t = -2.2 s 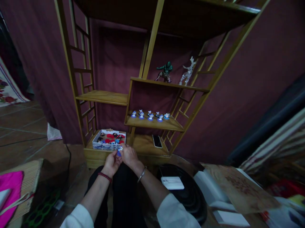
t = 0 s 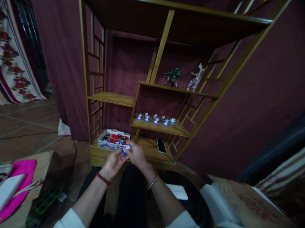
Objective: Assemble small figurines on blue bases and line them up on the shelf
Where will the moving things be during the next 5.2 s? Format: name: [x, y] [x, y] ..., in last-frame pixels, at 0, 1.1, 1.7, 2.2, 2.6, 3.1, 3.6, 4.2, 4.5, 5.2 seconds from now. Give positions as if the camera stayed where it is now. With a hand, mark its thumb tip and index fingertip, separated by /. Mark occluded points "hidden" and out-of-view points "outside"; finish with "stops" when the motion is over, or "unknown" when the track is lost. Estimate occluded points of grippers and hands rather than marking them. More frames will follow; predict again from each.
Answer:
small purple and white figurine on a blue base: [126, 150] [121, 138] [119, 139] [119, 138] [119, 139] [116, 139] [112, 140] [113, 138] [115, 138] [118, 140]
left hand: [123, 150]/[124, 148] [115, 140]/[118, 139] [114, 141]/[117, 140] [115, 142]/[117, 141] [115, 142]/[117, 142] [112, 142]/[115, 142] [109, 143]/[112, 144] [109, 142]/[113, 142] [112, 142]/[115, 140] [116, 146]/[116, 139]
right hand: [127, 150]/[125, 144] [121, 139]/[120, 133] [120, 139]/[119, 133] [121, 139]/[118, 134] [120, 139]/[117, 136] [116, 139]/[113, 137] [112, 141]/[110, 137] [115, 138]/[111, 133] [117, 139]/[114, 133] [119, 141]/[118, 137]

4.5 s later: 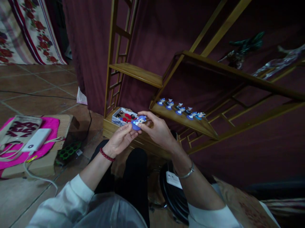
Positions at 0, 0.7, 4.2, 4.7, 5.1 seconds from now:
small purple and white figurine on a blue base: [139, 122] [140, 125] [139, 131] [139, 132] [143, 131]
left hand: [134, 125]/[137, 124] [137, 130]/[137, 123] unknown
right hand: [141, 124]/[138, 115] [141, 126]/[140, 121] [137, 132]/[136, 125] [137, 133]/[136, 126] [140, 132]/[139, 125]

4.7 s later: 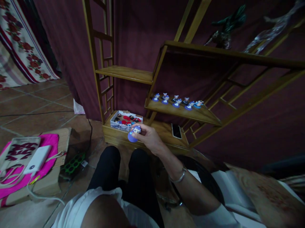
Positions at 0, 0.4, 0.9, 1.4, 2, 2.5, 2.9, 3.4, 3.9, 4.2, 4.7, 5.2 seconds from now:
small purple and white figurine on a blue base: [134, 133] [138, 131] [141, 128] [136, 130] [133, 131] [132, 130] [133, 130] [133, 131] [130, 139] [125, 150] [127, 158] [128, 158]
right hand: [133, 134]/[131, 127] [136, 132]/[134, 125] [139, 128]/[138, 121] [134, 131]/[134, 125] [133, 132]/[132, 124] [134, 131]/[132, 123] [135, 132]/[133, 124] [135, 133]/[133, 127] [131, 140]/[129, 137] [129, 152]/[126, 149] [129, 159]/[126, 156] [129, 160]/[126, 156]

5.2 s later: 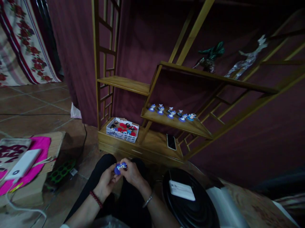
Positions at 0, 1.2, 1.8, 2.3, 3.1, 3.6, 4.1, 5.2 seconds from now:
small purple and white figurine on a blue base: [120, 168] [110, 171] [105, 174] [107, 175] [110, 174] [108, 175] [109, 175] [124, 151]
left hand: [117, 166]/[118, 164] [109, 162]/[117, 156] [107, 163]/[115, 158] [106, 163]/[116, 158] [106, 165]/[115, 161] [106, 163]/[116, 159] [108, 165]/[117, 160] [118, 145]/[127, 143]
right hand: [121, 169]/[118, 165] [112, 173]/[108, 169] unknown

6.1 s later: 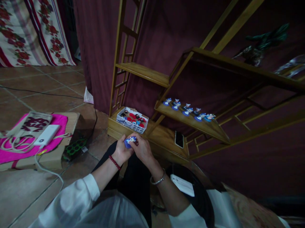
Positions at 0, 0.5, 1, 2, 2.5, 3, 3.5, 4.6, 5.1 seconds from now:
small purple and white figurine on a blue base: [131, 141] [120, 154] [117, 156] [117, 156] [118, 156] [125, 152] [133, 148] [150, 139] [163, 127]
left hand: [126, 135]/[134, 135] [120, 147]/[125, 149] [118, 146]/[126, 143] [117, 147]/[124, 143] [121, 148]/[127, 145] [126, 145]/[132, 141] [133, 142]/[139, 140] [144, 138]/[146, 138] [160, 131]/[163, 127]
right hand: [131, 142]/[129, 138] [122, 154]/[120, 151] [118, 153]/[116, 152] unknown

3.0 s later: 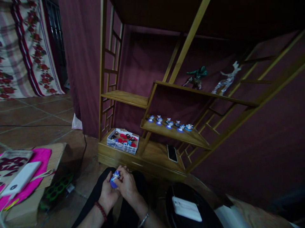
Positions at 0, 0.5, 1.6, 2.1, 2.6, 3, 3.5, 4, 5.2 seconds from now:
small purple and white figurine on a blue base: [115, 179] [123, 173] [139, 159] [148, 145] [154, 132] [155, 124] [152, 124] stops
left hand: [115, 171]/[122, 165] [123, 166]/[129, 162] [133, 159]/[135, 158] [146, 149]/[148, 144] [152, 138]/[154, 133] [154, 132]/[153, 127] [151, 131]/[153, 128] [150, 134]/[156, 128] [150, 135]/[155, 128]
right hand: [118, 182]/[115, 174] [125, 175]/[124, 166] [141, 159]/[141, 154] [150, 145]/[150, 140] [155, 133]/[156, 128] [156, 124]/[157, 120] [153, 124]/[153, 120] [152, 125]/[152, 121] [151, 125]/[151, 120]

